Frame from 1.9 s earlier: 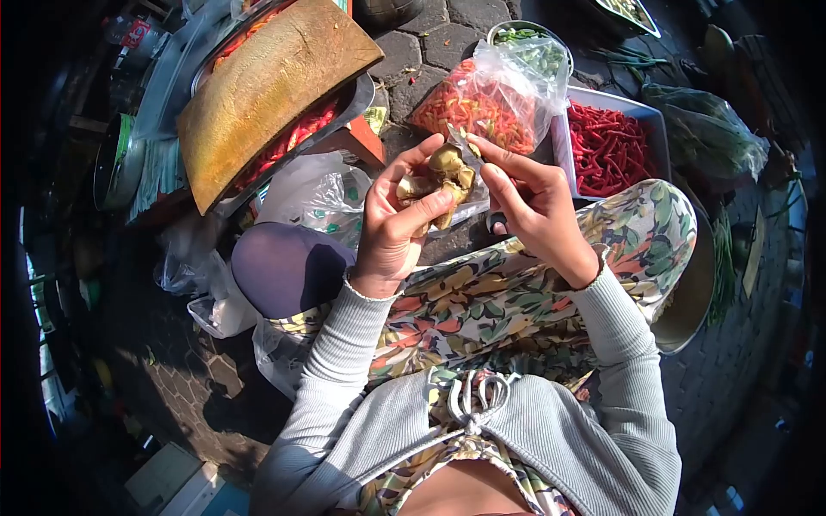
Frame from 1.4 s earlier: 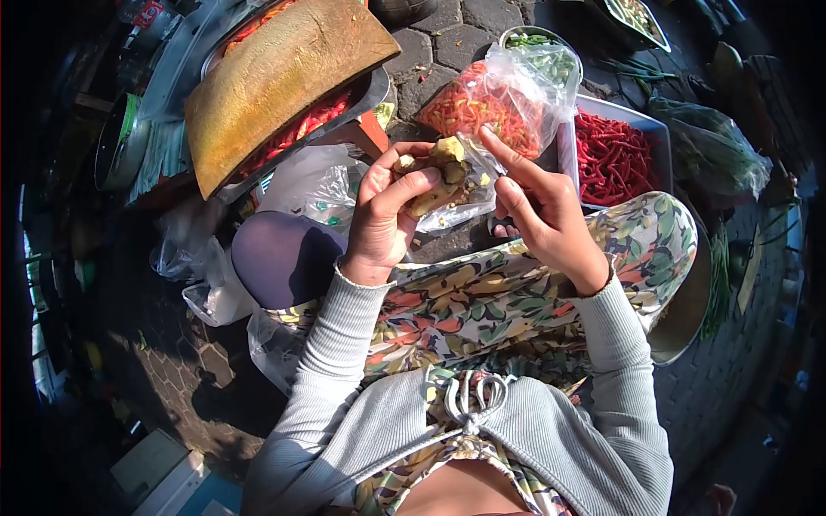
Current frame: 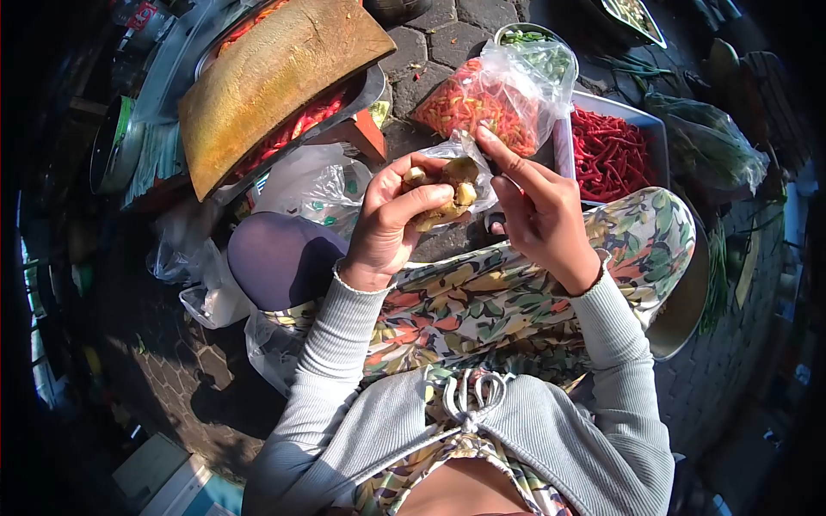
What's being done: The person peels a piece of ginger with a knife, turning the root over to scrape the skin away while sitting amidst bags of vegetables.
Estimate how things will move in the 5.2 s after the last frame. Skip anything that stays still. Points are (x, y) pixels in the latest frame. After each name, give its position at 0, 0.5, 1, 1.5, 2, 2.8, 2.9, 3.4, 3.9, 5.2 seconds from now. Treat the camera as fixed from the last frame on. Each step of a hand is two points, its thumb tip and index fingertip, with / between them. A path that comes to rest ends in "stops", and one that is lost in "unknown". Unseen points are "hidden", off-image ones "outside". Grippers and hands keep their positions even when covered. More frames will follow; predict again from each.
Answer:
knobby ginger root: (443, 187) (438, 187) (440, 198) (441, 187) (446, 189) (448, 182) (447, 182) (445, 185) (452, 207) (449, 198)
small red-handled knife: (494, 178) (483, 216) (481, 193) (481, 203) (499, 180) (479, 218) (479, 219) (477, 226) (476, 209) (493, 234)
left hand: (440, 190)/(447, 164) (430, 199)/(438, 172) (435, 189)/(443, 166) (428, 183)/(440, 158) (431, 185)/(445, 157) (415, 182)/(445, 154) (416, 182)/(444, 154) (415, 187)/(429, 152) (403, 206)/(440, 168) (428, 200)/(435, 169)
right hand: (495, 186)/(485, 131) (495, 225)/(469, 154) (489, 208)/(470, 151) (492, 211)/(478, 139) (501, 196)/(492, 131) (479, 233)/(472, 148) (479, 235)/(472, 150) (476, 240)/(470, 157) (479, 231)/(466, 163) (504, 243)/(482, 160)

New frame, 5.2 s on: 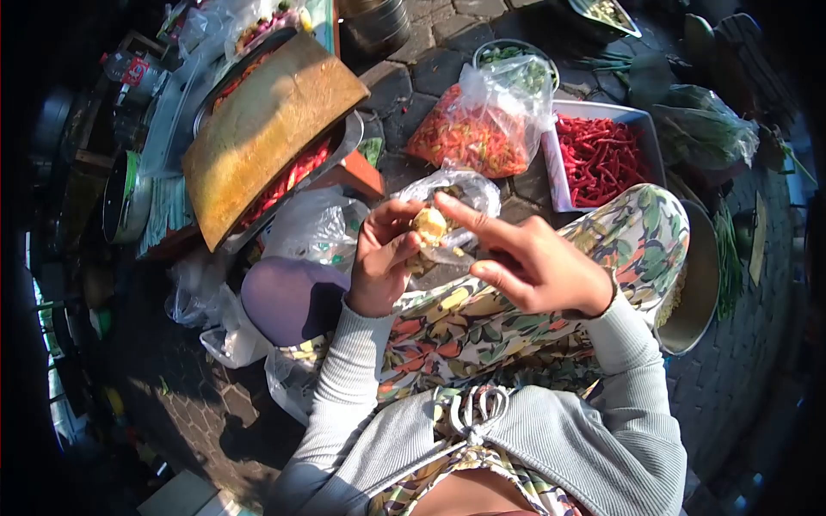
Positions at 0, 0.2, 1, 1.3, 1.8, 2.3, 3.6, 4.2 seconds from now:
knobby ginger root: (427, 232) (426, 227) (427, 249) (446, 240) (450, 243) (421, 252) (415, 226) (399, 237)
small red-handled knife: (467, 262) (466, 261) (464, 227) (471, 227) (474, 231) (445, 227) (439, 210) (441, 237)
left hand: (408, 237)/(412, 206) (406, 237)/(410, 209) (420, 217)/(421, 208) (435, 223)/(455, 214) (433, 216)/(459, 210) (386, 207)/(424, 206) (369, 196)/(404, 202) (339, 201)/(394, 195)
right hand: (479, 268)/(450, 194) (475, 269)/(454, 185) (453, 242)/(443, 189) (456, 247)/(451, 213) (469, 245)/(449, 214) (457, 236)/(437, 208) (450, 220)/(432, 186) (449, 247)/(425, 206)

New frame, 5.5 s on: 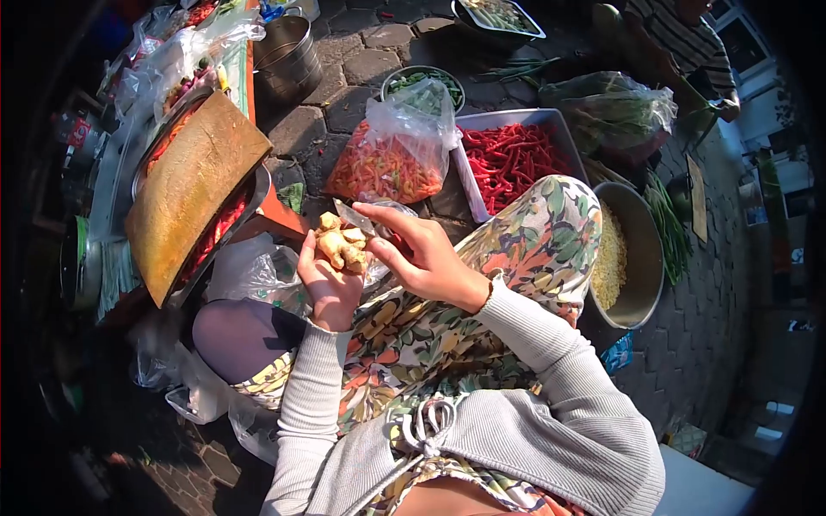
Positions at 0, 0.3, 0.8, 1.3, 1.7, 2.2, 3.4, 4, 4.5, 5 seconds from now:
knobby ginger root: (341, 244) (335, 247) (319, 250) (323, 256) (323, 254) (326, 251) (330, 257) (337, 272) (329, 262) (345, 261)
small red-handled knife: (370, 230) (376, 233) (344, 272) (337, 282) (340, 279) (344, 276) (347, 274) (348, 251) (353, 263) (390, 227)
left hand: (304, 232)/(332, 220) (295, 230)/(332, 215) (266, 261)/(316, 227) (263, 274)/(330, 239) (268, 282)/(333, 241) (274, 295)/(336, 245) (268, 268)/(336, 230) (267, 265)/(331, 227) (270, 254)/(332, 231) (301, 233)/(339, 231)
right hand: (377, 241)/(360, 205) (382, 242)/(363, 196) (362, 277)/(331, 229) (361, 292)/(328, 233) (360, 287)/(326, 245) (366, 281)/(325, 254) (366, 285)/(336, 223) (366, 261)/(330, 233) (361, 273)/(340, 220) (372, 246)/(370, 232)

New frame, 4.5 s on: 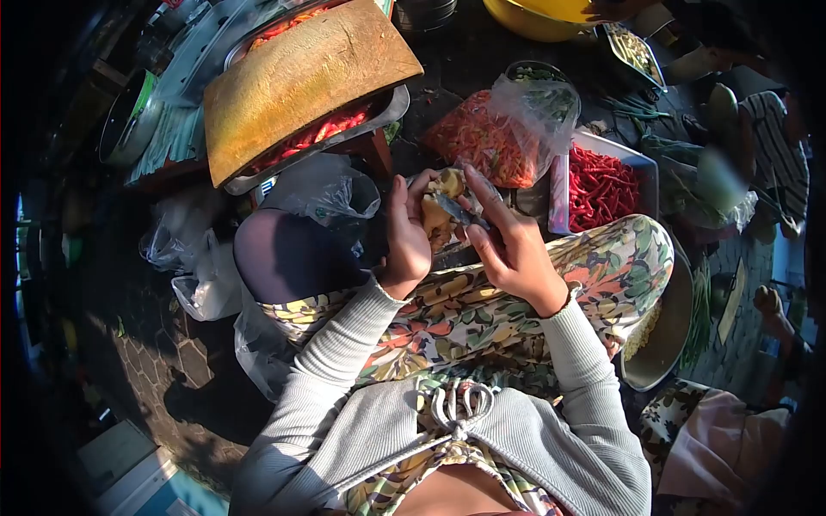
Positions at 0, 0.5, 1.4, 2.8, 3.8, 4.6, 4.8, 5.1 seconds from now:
knobby ginger root: (441, 206) (454, 213) (425, 178) (423, 178) (413, 190) (424, 197) stops
small red-handled knife: (467, 218) (507, 199) (489, 203) (451, 229) (444, 236) (448, 240) (448, 239) (435, 238)
left hand: (384, 173)/(454, 178) (428, 166)/(459, 182) (394, 166)/(434, 146) (394, 165)/(432, 142) (387, 170)/(423, 153) (402, 172)/(429, 153) (404, 172)/(432, 155) (399, 176)/(425, 161)
right hand: (469, 231)/(473, 171) (484, 210)/(485, 196) (479, 222)/(491, 158) (462, 243)/(454, 176) (459, 248)/(461, 170) (457, 252)/(454, 180) (455, 254)/(453, 181) (456, 249)/(442, 192)

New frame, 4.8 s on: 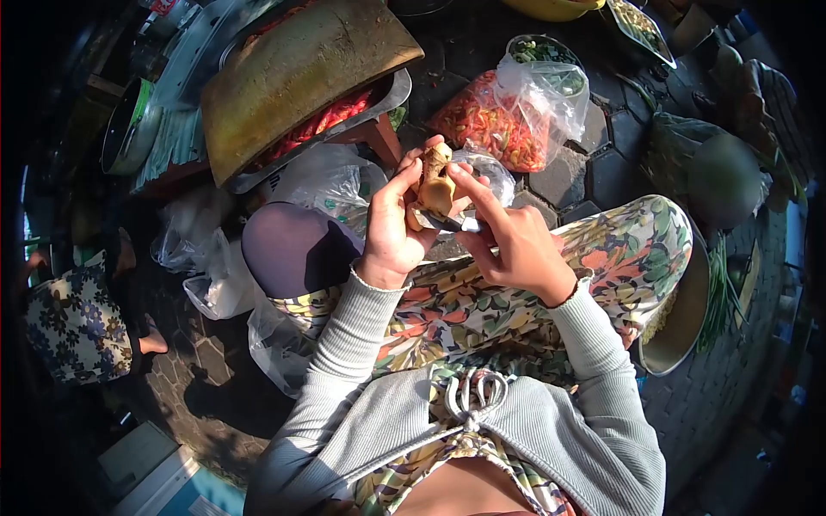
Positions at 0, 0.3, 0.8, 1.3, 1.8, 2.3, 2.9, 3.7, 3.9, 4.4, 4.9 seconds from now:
knobby ginger root: (434, 184) (429, 183) (437, 191) (435, 193) (442, 193) (439, 192) (423, 189) (425, 169) stops
small red-handled knife: (460, 226) (445, 225) (468, 224) (462, 226) (455, 227) (457, 224) (494, 188) (499, 184) (488, 179) (488, 180) (498, 186)
left hand: (409, 158)/(438, 139) (404, 163)/(431, 146) (419, 165)/(451, 147) (418, 165)/(448, 150) (421, 171)/(451, 155) (421, 165)/(445, 146) (398, 189)/(386, 151) (415, 178)/(397, 144) (406, 178)/(392, 144) (398, 172)/(386, 141) (402, 175)/(392, 145)
right hand: (468, 241)/(461, 166) (468, 236)/(451, 177) (478, 232)/(472, 158) (469, 230)/(473, 152) (461, 231)/(472, 151) (461, 231)/(468, 157) (445, 215)/(502, 128) (454, 196)/(524, 134) (447, 200)/(511, 135) (444, 197)/(509, 140) (451, 196)/(513, 146)

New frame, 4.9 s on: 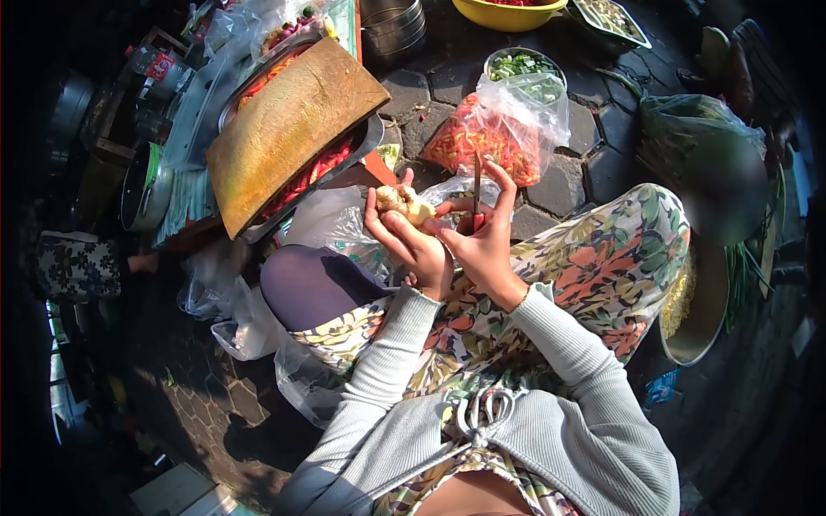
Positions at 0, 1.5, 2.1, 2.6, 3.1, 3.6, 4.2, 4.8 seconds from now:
knobby ginger root: (404, 205) (401, 201) (375, 217) (371, 229) (387, 214) (428, 177) (415, 181) (419, 183)
small red-handled knife: (476, 206) (362, 63) (579, 97) (679, 231) (678, 232) (630, 135) (450, 195) (444, 202)
pale lemongrass stalk: hidden (331, 25) (528, 60) (694, 201) (683, 189) hidden hidden hidden
left hand: (385, 212)/(374, 186) (389, 185)/(391, 177) (354, 209)/(356, 194) (351, 222)/(362, 210) (368, 202)/(383, 192) (407, 152)/(435, 143) (391, 162)/(409, 156) (401, 161)/(419, 155)
right hand: (434, 223)/(486, 166) (334, 45)/(353, 38) (538, 69)/(547, 78) (699, 206)/(694, 209) (699, 198)/(692, 197) (642, 91)/(577, 79) (448, 191)/(438, 167) (448, 206)/(444, 163)

